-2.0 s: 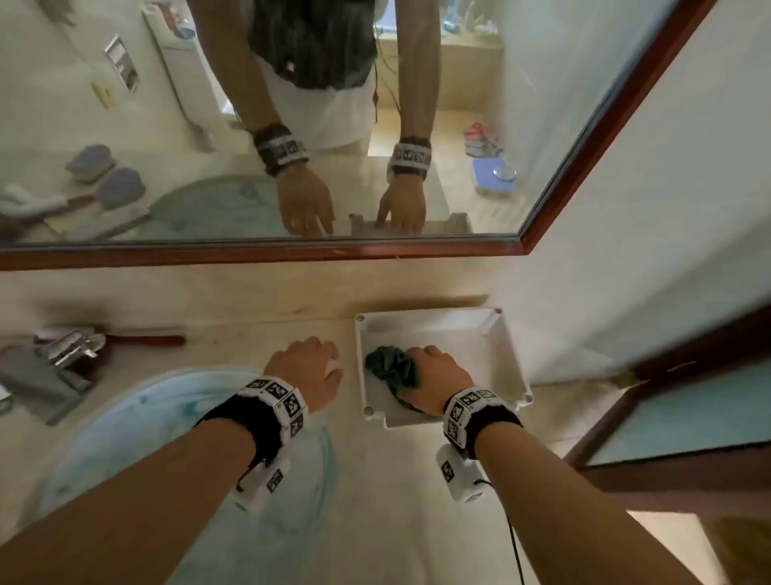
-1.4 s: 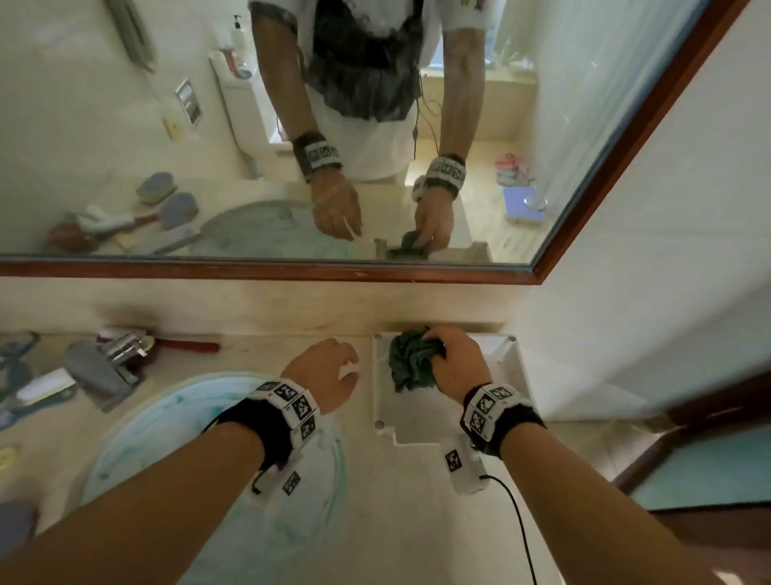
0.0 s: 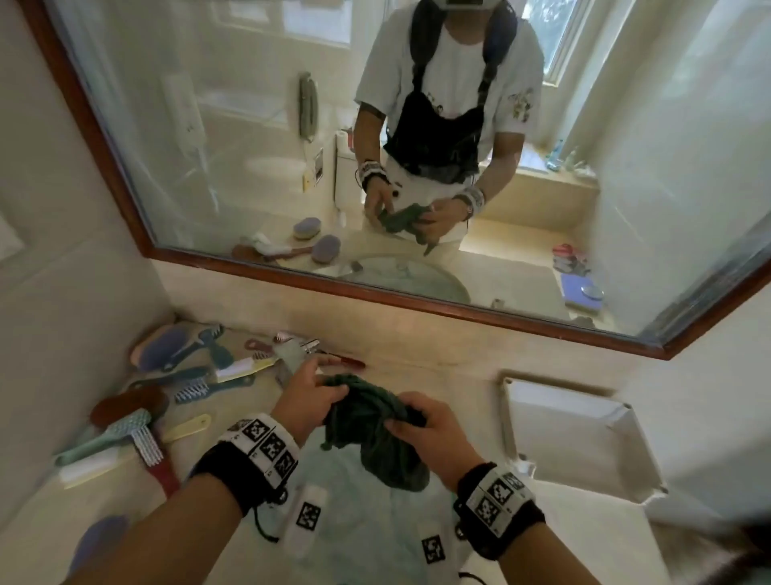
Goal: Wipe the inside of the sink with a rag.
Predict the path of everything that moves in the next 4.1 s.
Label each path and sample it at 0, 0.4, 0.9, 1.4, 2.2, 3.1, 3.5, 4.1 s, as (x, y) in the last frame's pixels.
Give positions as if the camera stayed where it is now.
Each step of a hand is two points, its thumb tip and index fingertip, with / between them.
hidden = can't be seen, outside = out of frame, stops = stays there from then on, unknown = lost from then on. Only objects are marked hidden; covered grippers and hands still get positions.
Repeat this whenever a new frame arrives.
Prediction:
dark green rag: (373, 428) (341, 443) (352, 470) (338, 464) (323, 412) (293, 422) (306, 414) (291, 424)
oval purple scrub pad with pink base: (202, 484) (202, 484) (202, 484) (184, 485) (166, 491) stops
left hand: (346, 388)/(345, 366) (331, 432)/(339, 442) (275, 522)/(270, 478) (265, 575)/(237, 479) (258, 581)/(240, 478) stops
right hand: (385, 423)/(383, 414) (339, 408)/(345, 406) (348, 465)/(365, 443) (335, 461)/(340, 441) (318, 415)/(331, 403) (288, 428)/(303, 410) (304, 418)/(316, 403) (287, 435)/(300, 412)

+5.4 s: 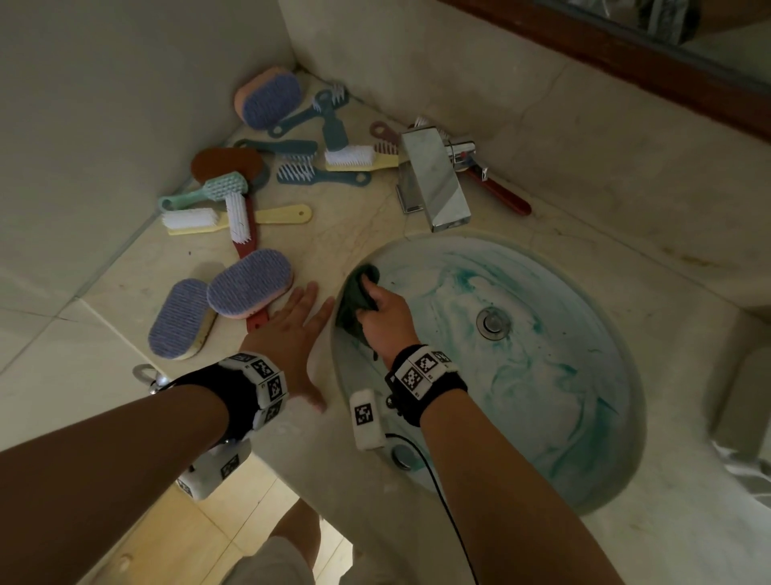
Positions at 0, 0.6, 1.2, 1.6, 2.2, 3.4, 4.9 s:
dark green rag: (355, 299) (360, 295) (354, 309) (346, 336) (344, 355) (345, 331) (358, 398)
right hand: (361, 314)/(362, 276) (366, 315)/(369, 270) (366, 330)/(359, 281) (361, 363)/(343, 314) (347, 380)/(341, 340) (361, 354)/(344, 310) (374, 412)/(348, 382)

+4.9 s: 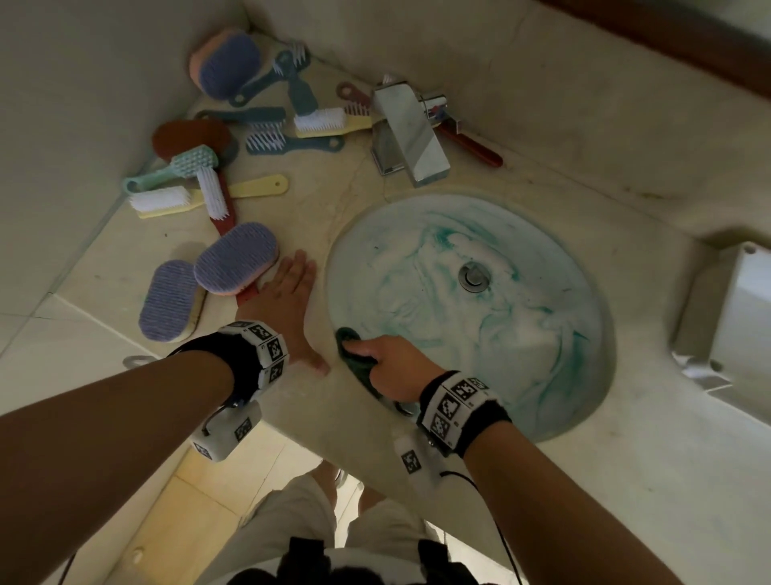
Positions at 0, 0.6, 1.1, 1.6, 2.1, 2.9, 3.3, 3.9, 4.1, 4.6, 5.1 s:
dark green rag: (357, 356) (355, 359) (361, 366) (346, 343) (335, 307) (354, 355) (346, 342) (358, 359) (371, 377) (384, 361) (463, 383)
left hand: (331, 372)/(311, 260) (329, 372)/(310, 259) (327, 372)/(310, 259) (331, 374)/(312, 258) (331, 372)/(311, 255) (329, 374)/(311, 257) (329, 375)/(311, 257) (326, 374)/(310, 257) (325, 372)/(309, 257) (326, 370)/(311, 256) (354, 423)/(317, 317)
right hand: (373, 367)/(344, 343) (358, 366)/(343, 346) (379, 372)/(345, 351) (365, 354)/(335, 330) (351, 317)/(328, 289) (375, 359)/(342, 344) (362, 347)/(337, 330) (381, 366)/(348, 349) (396, 384)/(360, 367) (408, 359)/(376, 345) (486, 381)/(451, 362)

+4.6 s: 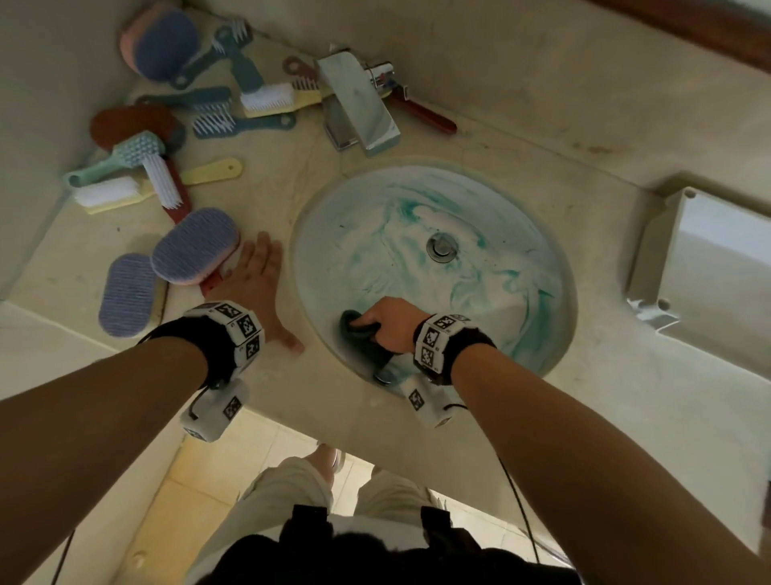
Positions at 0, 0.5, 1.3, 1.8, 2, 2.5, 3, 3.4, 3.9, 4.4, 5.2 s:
dark green rag: (361, 338) (438, 349) (392, 378) (392, 378) (373, 371) (377, 375) (407, 347) (384, 374) (392, 372) (387, 367) (380, 370)
left hand: (303, 352)/(275, 240) (336, 400)/(289, 301) stops
right hand: (384, 333)/(352, 324) (459, 345)/(425, 331) (420, 382)/(386, 376) (413, 386)/(389, 377) (393, 379)/(366, 371) (401, 387)/(374, 381) (428, 338)/(399, 337) (403, 374)/(378, 379) (411, 365)/(389, 365) (403, 367)/(382, 368) (400, 380)/(375, 382)

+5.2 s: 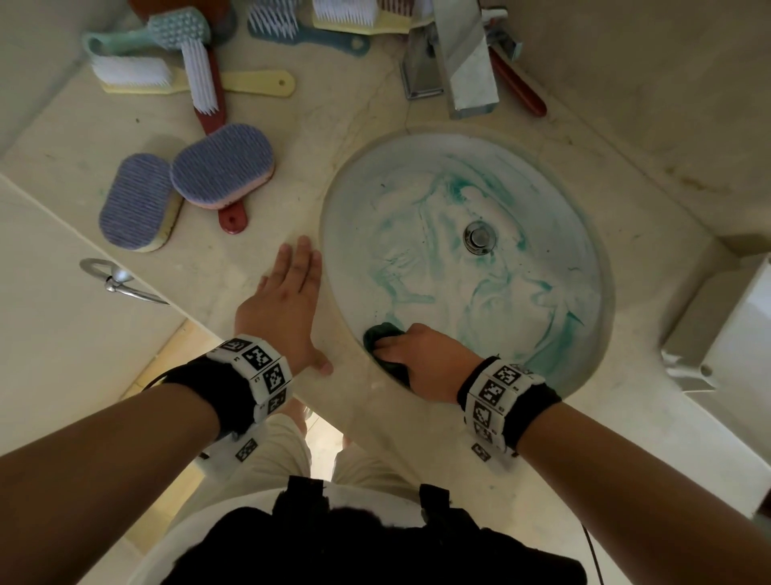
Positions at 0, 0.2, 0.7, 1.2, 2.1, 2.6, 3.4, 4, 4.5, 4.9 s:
dark green rag: (385, 349) (388, 347) (387, 347) (385, 344) (412, 368) (412, 367) (410, 372) (500, 303) (494, 308) (468, 316)
left hand: (334, 370)/(314, 249) (333, 369)/(314, 249) (332, 371)/(313, 248) (333, 371)/(314, 248) (332, 371)/(315, 249) (336, 370)/(317, 247) (334, 370)/(314, 247) (418, 296)/(393, 229) (476, 294)/(494, 275) (472, 307)/(483, 298)
right hand: (404, 365)/(376, 359) (410, 358)/(376, 348) (412, 354)/(373, 346) (403, 355)/(375, 335) (428, 373)/(399, 366) (430, 378)/(398, 371) (430, 380)/(398, 374) (516, 314)/(517, 272) (506, 319)/(536, 319) (479, 325)/(499, 313)

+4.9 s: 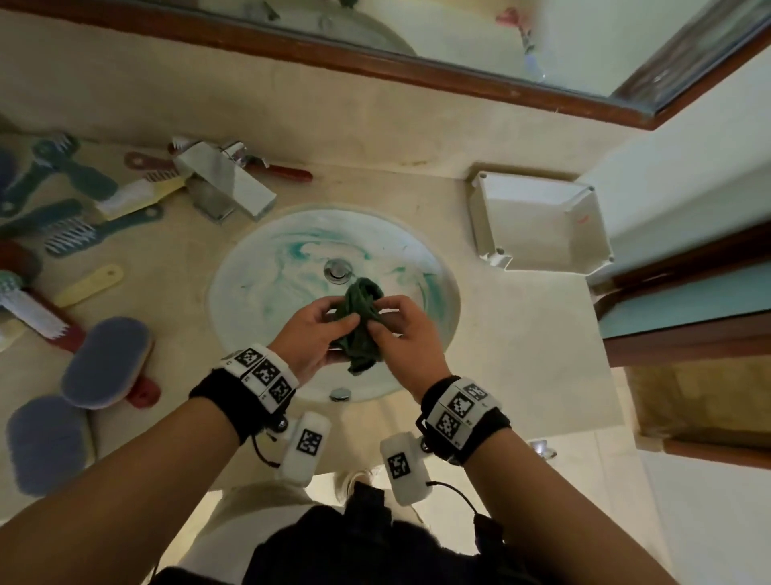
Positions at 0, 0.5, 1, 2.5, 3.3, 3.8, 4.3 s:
dark green rag: (359, 323) (339, 356) (366, 390) (406, 375) (425, 362) (427, 360) (434, 352)
left hand: (356, 317)/(361, 307) (340, 355)/(349, 341) (354, 390)/(375, 386) (394, 384)/(412, 368) (416, 370)/(412, 368) (415, 360)/(425, 346) (424, 354)/(433, 341)
right hand: (368, 323)/(373, 308) (433, 384)/(467, 320) (431, 395)/(467, 322) (431, 393)/(468, 321) (430, 393)/(466, 321) (467, 380)/(485, 308) (473, 369)/(483, 294)

